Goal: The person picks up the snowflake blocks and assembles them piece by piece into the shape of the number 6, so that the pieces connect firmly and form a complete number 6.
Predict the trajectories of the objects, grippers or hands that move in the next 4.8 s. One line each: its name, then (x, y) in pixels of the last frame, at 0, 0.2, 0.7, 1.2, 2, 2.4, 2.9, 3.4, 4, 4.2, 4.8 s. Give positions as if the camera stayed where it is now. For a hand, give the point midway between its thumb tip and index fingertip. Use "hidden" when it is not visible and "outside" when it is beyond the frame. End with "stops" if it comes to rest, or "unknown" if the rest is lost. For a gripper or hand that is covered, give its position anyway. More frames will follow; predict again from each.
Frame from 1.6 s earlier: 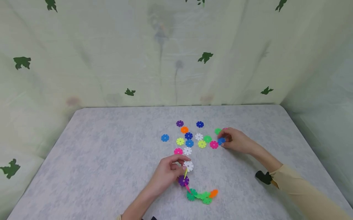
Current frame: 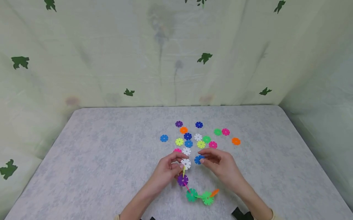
multicolored snowflake block chain: (183, 180) (183, 182) (183, 184) (183, 188) (182, 187) (182, 189) (184, 187) (185, 184) stops
blue snowflake block: (199, 159) (198, 160) (194, 165) (193, 168) (193, 167) (194, 168) (193, 166) (189, 161) stops
pink snowflake block: (213, 145) (213, 145) (213, 145) (213, 145) (213, 145) (213, 145) (213, 145) (213, 145) (212, 148) (210, 150) (200, 157)
left hand: (181, 162) (182, 162) (183, 165) (184, 169) (183, 168) (184, 169) (184, 167) (181, 165) stops
right hand: (194, 158) (193, 160) (190, 164) (189, 167) (189, 166) (189, 166) (192, 160) (211, 143) (208, 149) (206, 150) (195, 155)

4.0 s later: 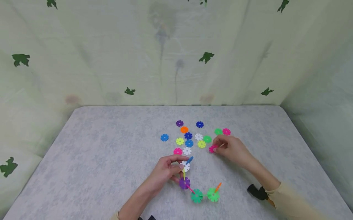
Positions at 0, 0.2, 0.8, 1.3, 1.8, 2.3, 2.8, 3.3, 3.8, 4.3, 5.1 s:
multicolored snowflake block chain: (185, 183) (185, 183) (184, 183) (181, 187) (181, 188) (186, 192) (182, 187) (185, 192) (189, 193) (189, 193) (184, 197)
blue snowflake block: (190, 160) (190, 160) (191, 162) (190, 167) (189, 168) (187, 173) (182, 168) (182, 170) stops
pink snowflake block: (213, 149) (211, 150) (201, 158) (198, 162) (197, 164) (193, 165) (188, 161) (186, 162) stops
orange snowflake block: (237, 141) (237, 141) (237, 141) (237, 141) (237, 141) (237, 141) (237, 141) (237, 141) (237, 143) (225, 148) (201, 160)
right hand: (209, 149) (206, 150) (195, 155) (192, 160) (189, 162) (190, 160) (211, 153) (233, 139) (231, 143) (218, 149) (197, 158)

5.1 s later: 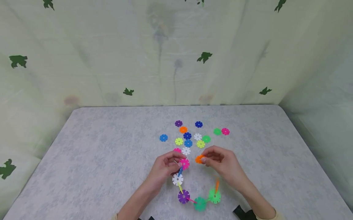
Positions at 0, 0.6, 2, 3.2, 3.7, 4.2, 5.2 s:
multicolored snowflake block chain: (184, 197) (185, 202) (189, 193) (189, 193) (189, 195) (186, 198) (191, 202)
blue snowflake block: (181, 171) (183, 174) (179, 173) (180, 173) (181, 174) (180, 176) (178, 184)
pink snowflake block: (185, 164) (187, 168) (181, 165) (182, 165) (183, 168) (183, 170) (177, 176)
orange snowflake block: (200, 159) (194, 165) (185, 160) (187, 161) (188, 163) (188, 167) (182, 170)
green snowflake block: (206, 139) (206, 139) (207, 141) (206, 156) (199, 159) (195, 162) (187, 164)
right hand: (196, 158) (190, 165) (201, 142) (200, 153) (194, 156) (190, 161) (196, 146)

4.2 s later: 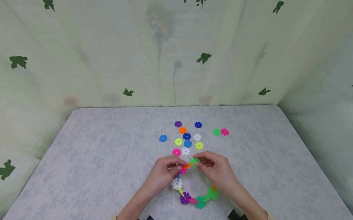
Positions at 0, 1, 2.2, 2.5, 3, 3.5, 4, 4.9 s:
multicolored snowflake block chain: (185, 198) (191, 202) (193, 202) (194, 203) (197, 206) (196, 210) (198, 209) (199, 208)
blue snowflake block: (179, 177) (177, 184) (178, 186) (179, 186) (181, 188) (180, 190) (180, 190) (181, 194)
pink snowflake block: (183, 170) (177, 176) (177, 177) (178, 178) (179, 179) (178, 181) (178, 182) (177, 186)
orange snowflake block: (188, 167) (181, 170) (182, 170) (182, 170) (183, 171) (183, 172) (182, 173) (181, 177)
green snowflake block: (195, 163) (186, 164) (186, 164) (186, 164) (186, 165) (186, 166) (186, 167) (184, 170)
yellow snowflake block: (199, 145) (198, 146) (202, 156) (199, 159) (193, 162) (192, 164) (192, 165) (189, 166)
right hand: (189, 162) (195, 146) (197, 154) (195, 158) (191, 161) (190, 164) (191, 166) (188, 163)

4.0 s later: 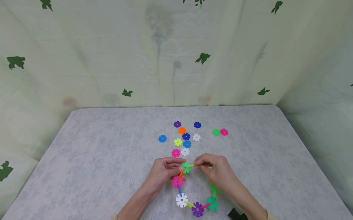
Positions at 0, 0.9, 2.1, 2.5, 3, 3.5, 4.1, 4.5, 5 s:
multicolored snowflake block chain: (197, 210) (199, 209) (198, 207) (198, 207) (198, 207) (198, 208) (198, 208) (204, 207) (205, 209)
blue snowflake block: (180, 191) (180, 195) (179, 196) (179, 196) (179, 196) (180, 195) (180, 196) (184, 197) (184, 203)
pink snowflake block: (178, 182) (177, 186) (175, 187) (175, 188) (176, 187) (177, 186) (177, 186) (180, 188) (179, 195)
orange snowflake block: (181, 174) (180, 178) (177, 179) (178, 180) (178, 179) (179, 178) (180, 179) (182, 180) (179, 187)
green snowflake block: (186, 167) (184, 170) (180, 171) (182, 172) (182, 172) (182, 171) (183, 172) (185, 172) (181, 179)
yellow snowflake block: (191, 166) (189, 167) (185, 166) (187, 168) (187, 167) (189, 166) (188, 168) (188, 168) (185, 174)
white snowflake block: (185, 152) (185, 152) (192, 153) (199, 158) (199, 160) (197, 162) (196, 164) (195, 163) (190, 167)
right hand: (190, 167) (187, 164) (187, 153) (194, 156) (195, 159) (192, 160) (191, 162) (190, 162) (195, 159)

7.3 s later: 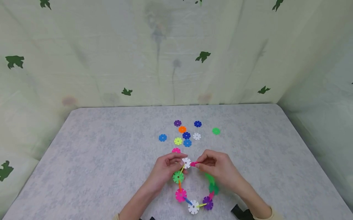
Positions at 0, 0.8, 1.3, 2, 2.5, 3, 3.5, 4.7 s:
multicolored snowflake block chain: (208, 203) (210, 197) (210, 199) (207, 196) stops
pink snowflake block: (194, 164) (192, 163) (191, 164) (190, 168) (189, 167) (188, 165) stops
green snowflake block: (216, 131) (216, 131) (216, 131) (216, 131) (216, 132) (213, 141) (200, 162) (199, 164)
right hand: (191, 165) (188, 167) (187, 167) (211, 135) (211, 132) (208, 140) (194, 160) (192, 162)

